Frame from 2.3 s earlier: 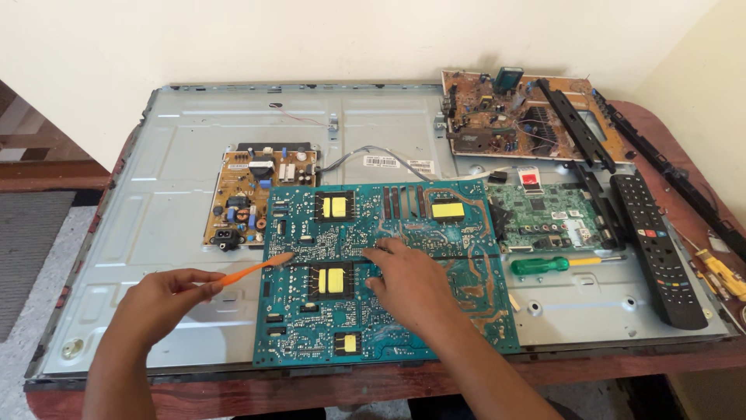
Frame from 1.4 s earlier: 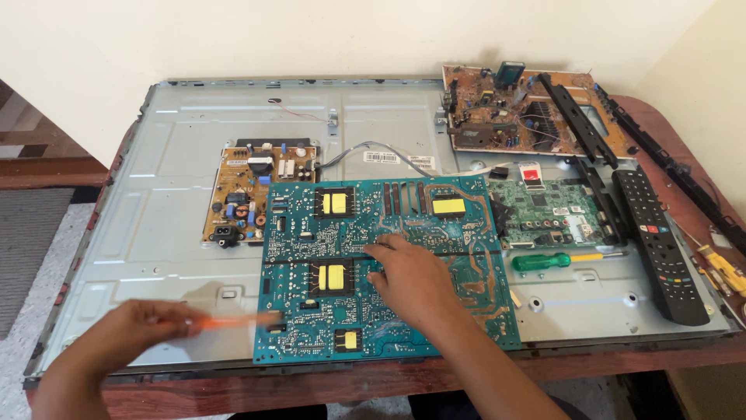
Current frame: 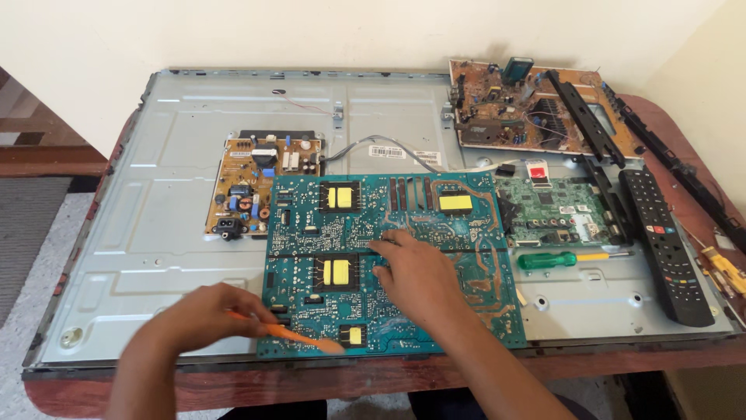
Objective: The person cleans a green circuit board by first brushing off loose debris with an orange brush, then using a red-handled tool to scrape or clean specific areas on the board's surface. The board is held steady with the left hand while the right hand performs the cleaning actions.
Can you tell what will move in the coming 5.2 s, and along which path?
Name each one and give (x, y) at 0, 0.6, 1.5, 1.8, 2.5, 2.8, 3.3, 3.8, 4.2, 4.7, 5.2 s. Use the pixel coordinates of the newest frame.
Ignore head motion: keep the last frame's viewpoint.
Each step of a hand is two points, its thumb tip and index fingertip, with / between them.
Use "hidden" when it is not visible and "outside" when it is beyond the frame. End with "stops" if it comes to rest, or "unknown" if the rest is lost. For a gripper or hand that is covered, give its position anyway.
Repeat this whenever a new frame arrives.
orange brush: (283, 333) (281, 317) (275, 311) (257, 285) (269, 270) (268, 291) (285, 289) (305, 283) (319, 274) (388, 228) (394, 266)
left hand: (265, 335)/(268, 328) (264, 319)/(261, 314) (260, 314)/(255, 309) (242, 289)/(241, 284) (249, 278)/(249, 273) (254, 297)/(253, 292) (270, 290)/(273, 283) (292, 285)/(290, 277) (300, 284)/(295, 278) (370, 280)/(359, 286) (270, 253)/(245, 234)
right hand: (377, 271)/(374, 245) (378, 274)/(374, 248) (375, 273)/(372, 247) (376, 272)/(374, 248) (375, 272)/(372, 247) (376, 272)/(373, 247) (374, 272)/(372, 247) (379, 266)/(372, 247) (383, 258)/(376, 248) (384, 237)/(381, 247) (400, 273)/(395, 264)

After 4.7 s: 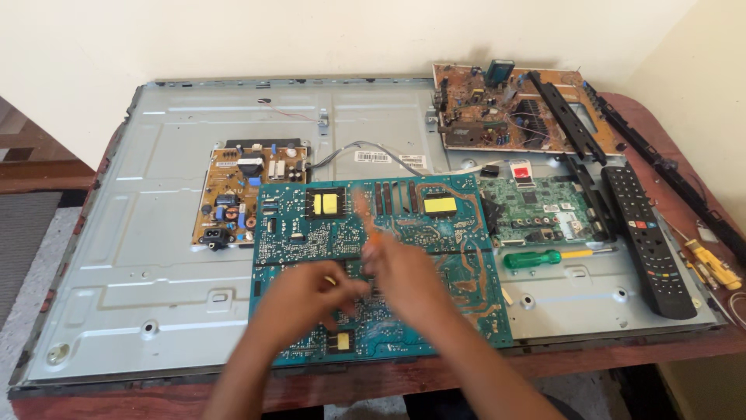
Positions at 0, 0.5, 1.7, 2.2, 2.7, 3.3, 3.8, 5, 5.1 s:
orange brush: (371, 230) (380, 267) (369, 280) (377, 333) (400, 316) (401, 286) (414, 328) (585, 283) (585, 283)
left hand: (355, 282)/(345, 289) (256, 260)/(232, 241) (269, 279)/(249, 251) (268, 279)/(250, 252) (269, 280)/(250, 253) (269, 281)/(250, 252) (268, 279)/(249, 249) (262, 281)/(243, 245) (262, 281)/(242, 243)
right hand: (366, 239)/(365, 249) (384, 275)/(381, 265) (378, 285)/(362, 280) (389, 333)/(374, 331) (411, 317)/(395, 317) (413, 291)/(395, 284) (424, 332)/(405, 327) (498, 273)/(496, 263) (496, 272)/(495, 261)

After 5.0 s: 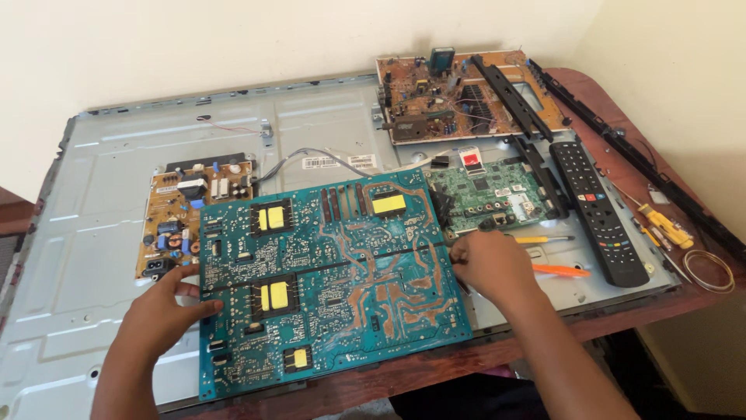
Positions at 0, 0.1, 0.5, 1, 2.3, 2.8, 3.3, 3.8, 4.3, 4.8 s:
red-handled tool: hidden hidden (462, 248) (435, 217) (413, 238) (417, 235) (419, 252) (436, 242) (454, 244) (445, 246)
green and yellow screwdriver: (519, 240) (519, 240) (536, 239) (512, 244) stops
left hand: (220, 307)/(197, 272) (219, 307)/(196, 270) (220, 309)/(196, 264) (332, 344)/(292, 233) (327, 362)/(296, 244) stops
right hand: (458, 268)/(456, 258) (456, 268)/(455, 257) (468, 269)/(473, 267) (424, 235)/(418, 230) (411, 254)/(421, 244) (417, 254)/(426, 241) (419, 266)/(427, 256) (424, 263)/(430, 247) (435, 256)/(444, 250) (428, 263)/(427, 259)

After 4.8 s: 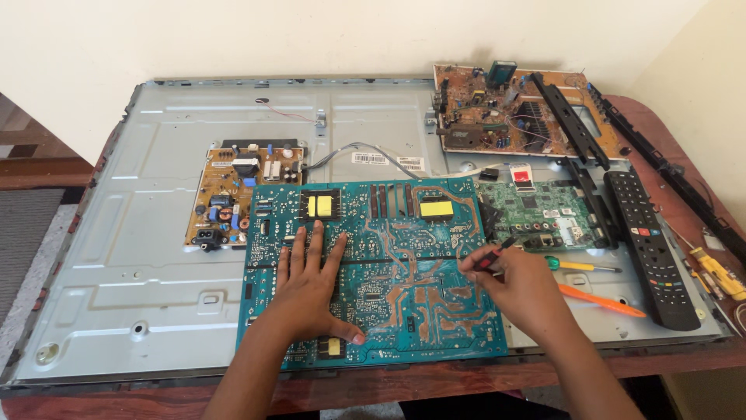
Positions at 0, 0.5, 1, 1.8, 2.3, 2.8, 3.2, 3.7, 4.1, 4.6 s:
red-handled tool: (490, 258) (468, 250) (469, 257) (474, 268) (469, 251) (465, 248) (467, 247) (467, 260) (470, 259) (463, 245)
right hand: (470, 273)/(469, 269) (460, 267)/(468, 256) (463, 274)/(471, 266) (467, 279)/(473, 269) (461, 268)/(468, 257) (459, 260)/(464, 253) (461, 261)/(466, 252) (459, 272)/(462, 259) (460, 273)/(466, 260) (459, 259)/(462, 254)

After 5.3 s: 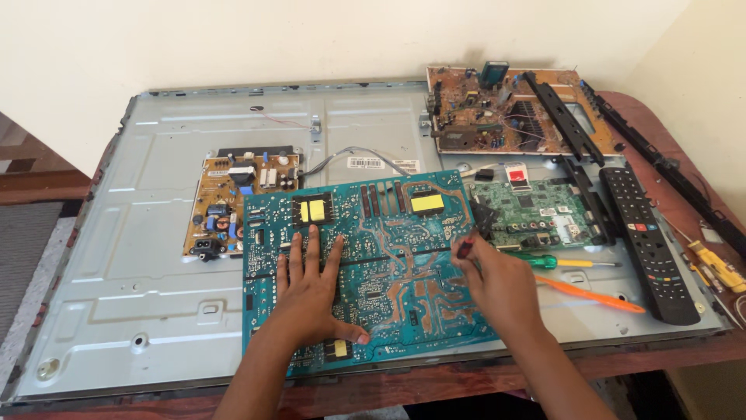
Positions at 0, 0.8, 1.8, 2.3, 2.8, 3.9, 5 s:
red-handled tool: (464, 249) (488, 251) (467, 246) (466, 255) (468, 242) (472, 246) (472, 259)
right hand: (459, 262)/(461, 254) (467, 266)/(476, 256) (462, 259)/(466, 253) (461, 262)/(464, 254) (465, 257)/(468, 250) (466, 258)/(470, 252) (464, 271)/(465, 258)

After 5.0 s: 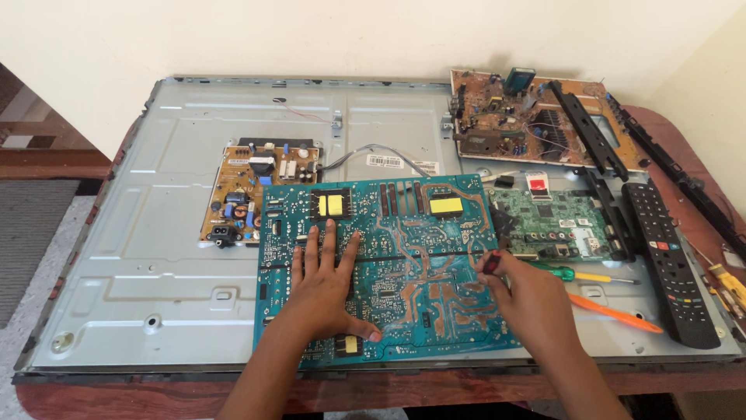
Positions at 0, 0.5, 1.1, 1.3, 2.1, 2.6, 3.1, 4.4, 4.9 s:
red-handled tool: (491, 265) (459, 286) (452, 311) (452, 310) (449, 320) (451, 312) (455, 322) (452, 300) (452, 308)
right hand: (482, 276)/(484, 263) (450, 298)/(451, 286) (449, 321)/(449, 311) (447, 318)/(449, 308) (443, 322)/(444, 313) (445, 327)/(446, 318) (449, 328)/(449, 315) (446, 310)/(447, 302) (440, 314)/(442, 305)

